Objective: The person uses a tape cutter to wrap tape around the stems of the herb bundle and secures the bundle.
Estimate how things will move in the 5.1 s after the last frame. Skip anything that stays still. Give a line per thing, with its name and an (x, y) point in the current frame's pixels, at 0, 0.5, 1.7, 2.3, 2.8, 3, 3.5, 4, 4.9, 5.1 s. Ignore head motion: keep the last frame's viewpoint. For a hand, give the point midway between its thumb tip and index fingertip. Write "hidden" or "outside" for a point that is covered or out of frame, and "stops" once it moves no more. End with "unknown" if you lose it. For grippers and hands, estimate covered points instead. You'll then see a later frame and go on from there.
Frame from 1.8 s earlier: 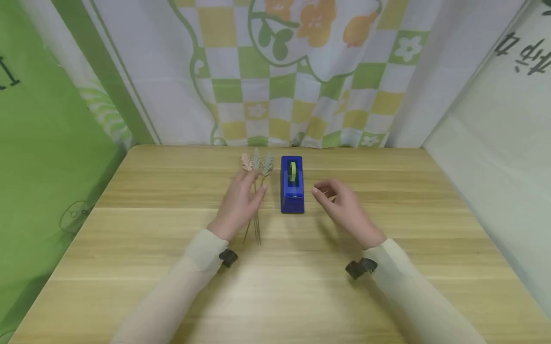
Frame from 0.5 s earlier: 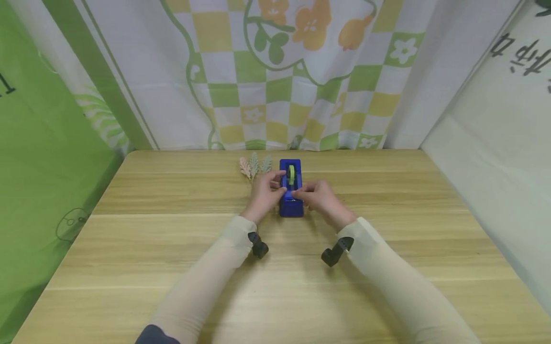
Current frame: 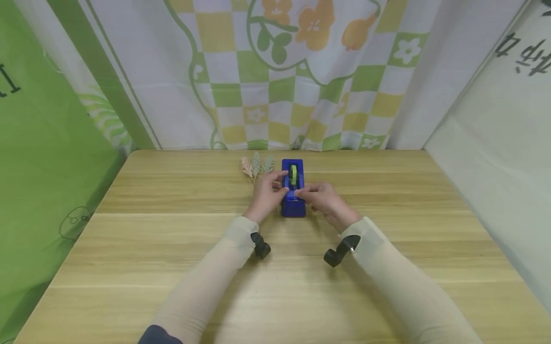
strip of clear tape: hidden hidden (294, 189) (295, 191) (296, 193) (296, 194) (297, 196) (297, 198) (297, 204) (298, 205)
right hand: (300, 195) (300, 191) (300, 191) (300, 197) (301, 203) (301, 205) (301, 210) (302, 215) (302, 225) (302, 225)

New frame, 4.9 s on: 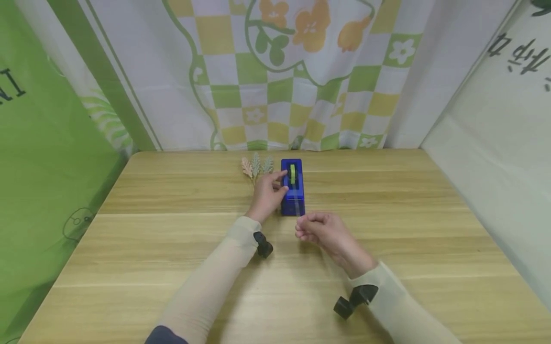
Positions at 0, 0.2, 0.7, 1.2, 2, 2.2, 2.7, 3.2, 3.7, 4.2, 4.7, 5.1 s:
bundle of pink and green herb sprigs: (256, 176) (256, 176) (256, 176) (256, 176) (256, 176) (256, 176) (256, 176) (256, 176) (256, 176) (255, 188) (254, 186) (249, 174)
left hand: (291, 179) (291, 179) (291, 179) (291, 179) (290, 179) (290, 179) (290, 179) (289, 178) (260, 191) (261, 205) (257, 202) (253, 188)
right hand: (301, 222) (301, 223) (300, 226) (300, 226) (301, 232) (301, 234) (301, 241) (300, 244) (302, 242) (302, 243) (298, 242) (297, 242)

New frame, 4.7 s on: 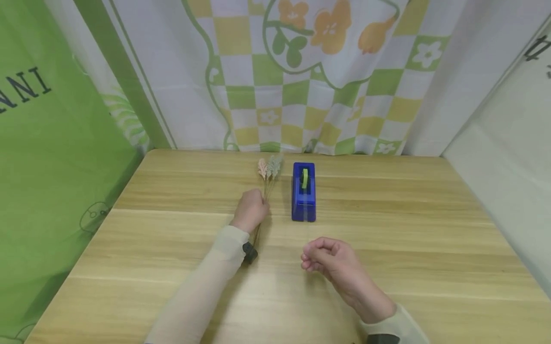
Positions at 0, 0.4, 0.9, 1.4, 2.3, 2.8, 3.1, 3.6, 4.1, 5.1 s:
bundle of pink and green herb sprigs: (265, 191) (260, 179) (253, 171) (248, 186) (252, 232) (271, 246) (292, 245) (315, 241) (320, 238) (323, 238)
left hand: (267, 205) (264, 191) (257, 182) (245, 199) (231, 241) (255, 251) (275, 248) (298, 243) (307, 241) (308, 240)

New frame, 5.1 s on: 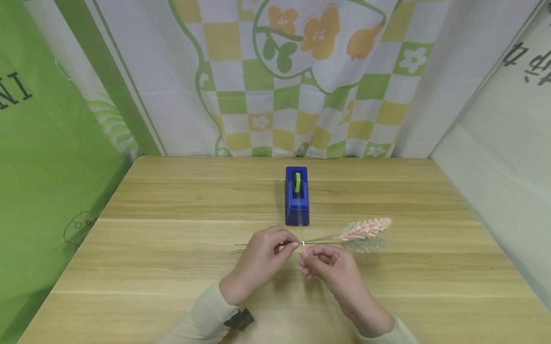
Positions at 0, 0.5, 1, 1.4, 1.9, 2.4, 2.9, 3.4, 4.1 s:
right hand: (305, 256) (306, 254) (305, 253) (305, 250) (305, 250) (302, 253) (299, 278) (310, 243) (309, 240)

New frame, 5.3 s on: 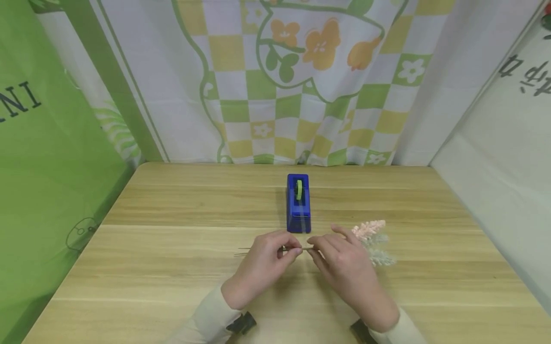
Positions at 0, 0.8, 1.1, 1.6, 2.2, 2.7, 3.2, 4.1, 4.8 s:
right hand: (313, 246) (318, 257) (317, 258) (315, 257) (314, 254) (314, 255) (314, 255) (314, 251) (315, 249)

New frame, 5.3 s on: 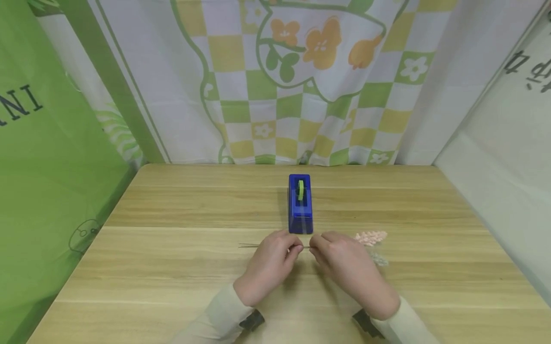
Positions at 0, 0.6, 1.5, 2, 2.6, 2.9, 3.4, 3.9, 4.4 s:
bundle of pink and green herb sprigs: (320, 247) (320, 248) (320, 245) (321, 244) (319, 244) (319, 243) (318, 239) stops

